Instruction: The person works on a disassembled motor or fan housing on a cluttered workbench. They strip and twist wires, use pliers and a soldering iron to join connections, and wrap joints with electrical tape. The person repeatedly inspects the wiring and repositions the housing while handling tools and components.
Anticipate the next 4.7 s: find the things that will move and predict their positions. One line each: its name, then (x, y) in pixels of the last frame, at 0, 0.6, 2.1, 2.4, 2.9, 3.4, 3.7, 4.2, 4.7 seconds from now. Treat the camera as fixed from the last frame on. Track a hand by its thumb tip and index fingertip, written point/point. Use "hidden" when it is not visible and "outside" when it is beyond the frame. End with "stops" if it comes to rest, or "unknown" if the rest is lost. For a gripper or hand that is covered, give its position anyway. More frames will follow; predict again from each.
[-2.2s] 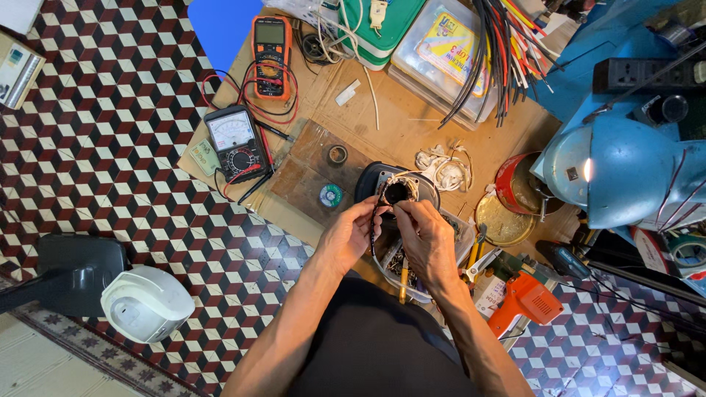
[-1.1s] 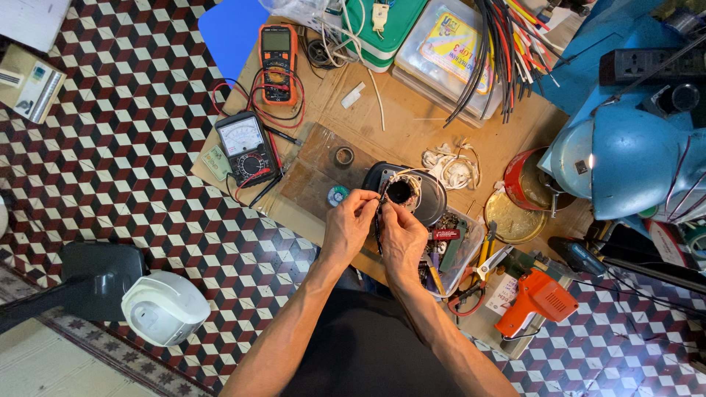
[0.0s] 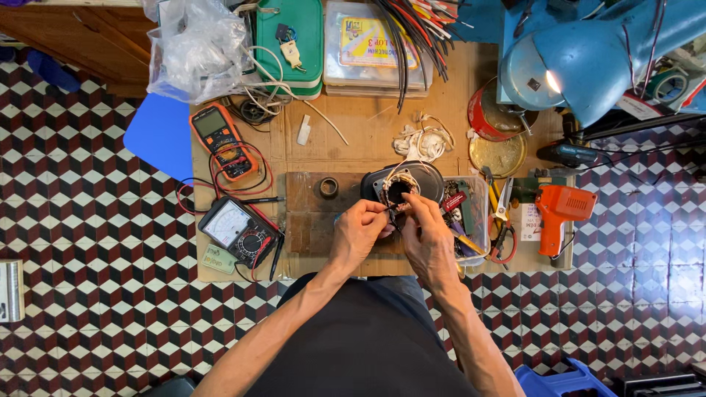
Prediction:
left hand: (385, 213)/(385, 212) (391, 219)/(394, 217) (394, 224)/(397, 222) (393, 223)/(397, 221) (392, 224)/(393, 222) (390, 222)/(395, 222) stops
right hand: (410, 219)/(407, 195) (404, 229)/(407, 225) (408, 219)/(411, 212) (406, 220)/(406, 218) (404, 227)/(402, 220) (405, 226)/(406, 217) (407, 224)/(405, 214) (408, 222)/(403, 222) (407, 225)/(408, 220)

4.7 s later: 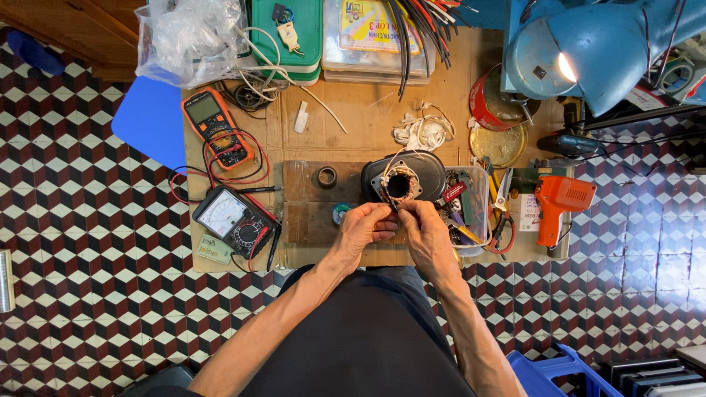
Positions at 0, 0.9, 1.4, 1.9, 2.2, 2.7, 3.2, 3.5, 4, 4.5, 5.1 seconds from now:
left hand: (385, 208)/(392, 211) (387, 207)/(391, 208) (388, 206)/(390, 211) (391, 213)/(389, 206) (392, 208)/(390, 209) (392, 214)/(386, 213) (392, 215)/(385, 215) (395, 223)/(388, 221) (383, 212)/(387, 213) (380, 203)/(391, 211) (391, 199)/(397, 204)

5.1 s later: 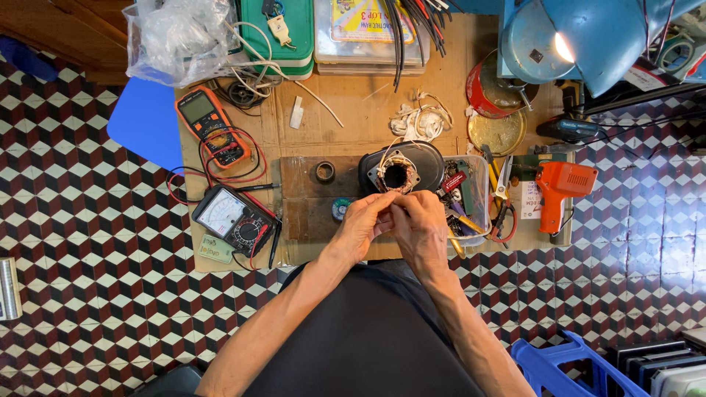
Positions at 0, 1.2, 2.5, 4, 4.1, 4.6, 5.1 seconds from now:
right hand: (393, 208)/(396, 200) (402, 205)/(406, 204) (399, 204)/(401, 198) (395, 207)/(396, 203) (397, 208)/(402, 207) (398, 215)/(402, 193) (450, 210)/(449, 201)

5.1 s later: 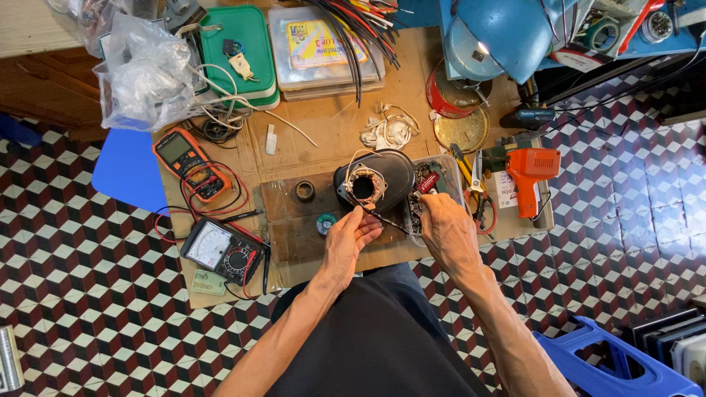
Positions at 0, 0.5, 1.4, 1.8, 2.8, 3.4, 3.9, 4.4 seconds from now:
copper-wound motor stator with lead wires: (363, 187) (364, 186) (360, 183) (362, 187) (354, 195) (341, 196) (349, 197) (391, 164)
left hand: (356, 208)/(374, 211) (374, 207)/(381, 212) (369, 204)/(376, 206) (372, 204)/(377, 208) (406, 240)/(396, 224) (358, 209)/(320, 184) (357, 210)/(330, 175) (407, 183)/(379, 127)
right hand: (425, 211)/(423, 202) (419, 233)/(419, 219) (510, 251)/(512, 246) (458, 321)/(463, 320) (425, 229)/(421, 215) (381, 201)/(383, 167) (377, 192)/(384, 167) (416, 173)/(409, 151)

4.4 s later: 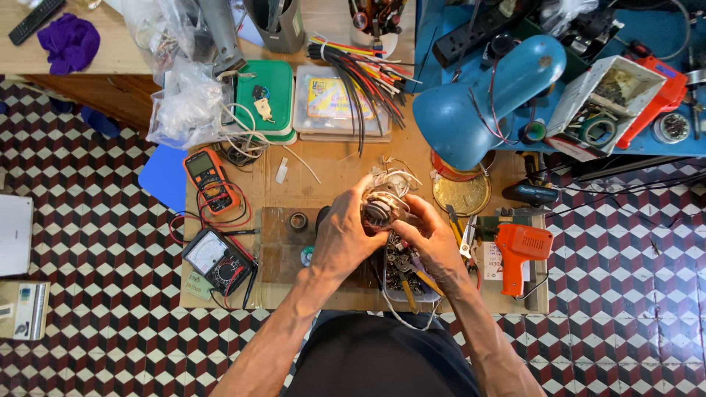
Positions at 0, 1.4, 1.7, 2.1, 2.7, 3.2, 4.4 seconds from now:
copper-wound motor stator with lead wires: (379, 211) (391, 184) (393, 180) (393, 180) (413, 196) (442, 203) (421, 197)
left hand: (388, 232)/(368, 176) (361, 165)/(384, 166) (363, 161)/(382, 157) (365, 170)/(373, 165) (399, 196)/(401, 194) (450, 228)/(418, 174) (423, 211)/(418, 204)
right hand: (403, 223)/(406, 200) (407, 193)/(409, 180) (407, 196)/(414, 174) (407, 198)/(413, 170) (442, 198)/(413, 184) (471, 191)/(429, 181) (450, 182)/(417, 175)

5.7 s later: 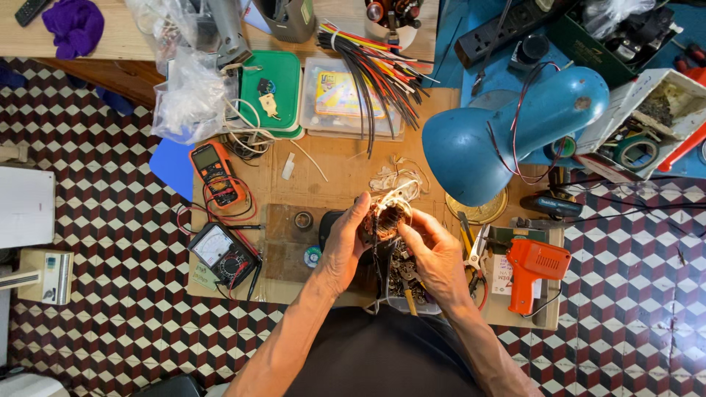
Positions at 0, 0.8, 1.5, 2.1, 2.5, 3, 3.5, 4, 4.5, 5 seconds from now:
copper-wound motor stator with lead wires: (387, 219) (323, 287) (303, 301) (340, 333) (391, 335) (392, 348) (387, 339) (384, 348) (317, 337) (283, 295)
left hand: (360, 200)/(382, 203) (314, 262)/(335, 260) (300, 280)/(304, 277) (356, 299)/(362, 302) (398, 299)/(399, 303) (394, 314)/(410, 298) (401, 320)/(400, 314) (386, 325)/(398, 324) (288, 337)/(320, 313) (269, 287)/(287, 277)
right hand: (404, 227)/(405, 212) (343, 284)/(333, 260) (312, 302)/(314, 292) (363, 355)/(364, 341) (429, 356)/(425, 337) (490, 358)/(482, 340) (457, 378)/(460, 374) (535, 342)/(526, 308) (445, 346)/(446, 318) (377, 260)/(380, 226)

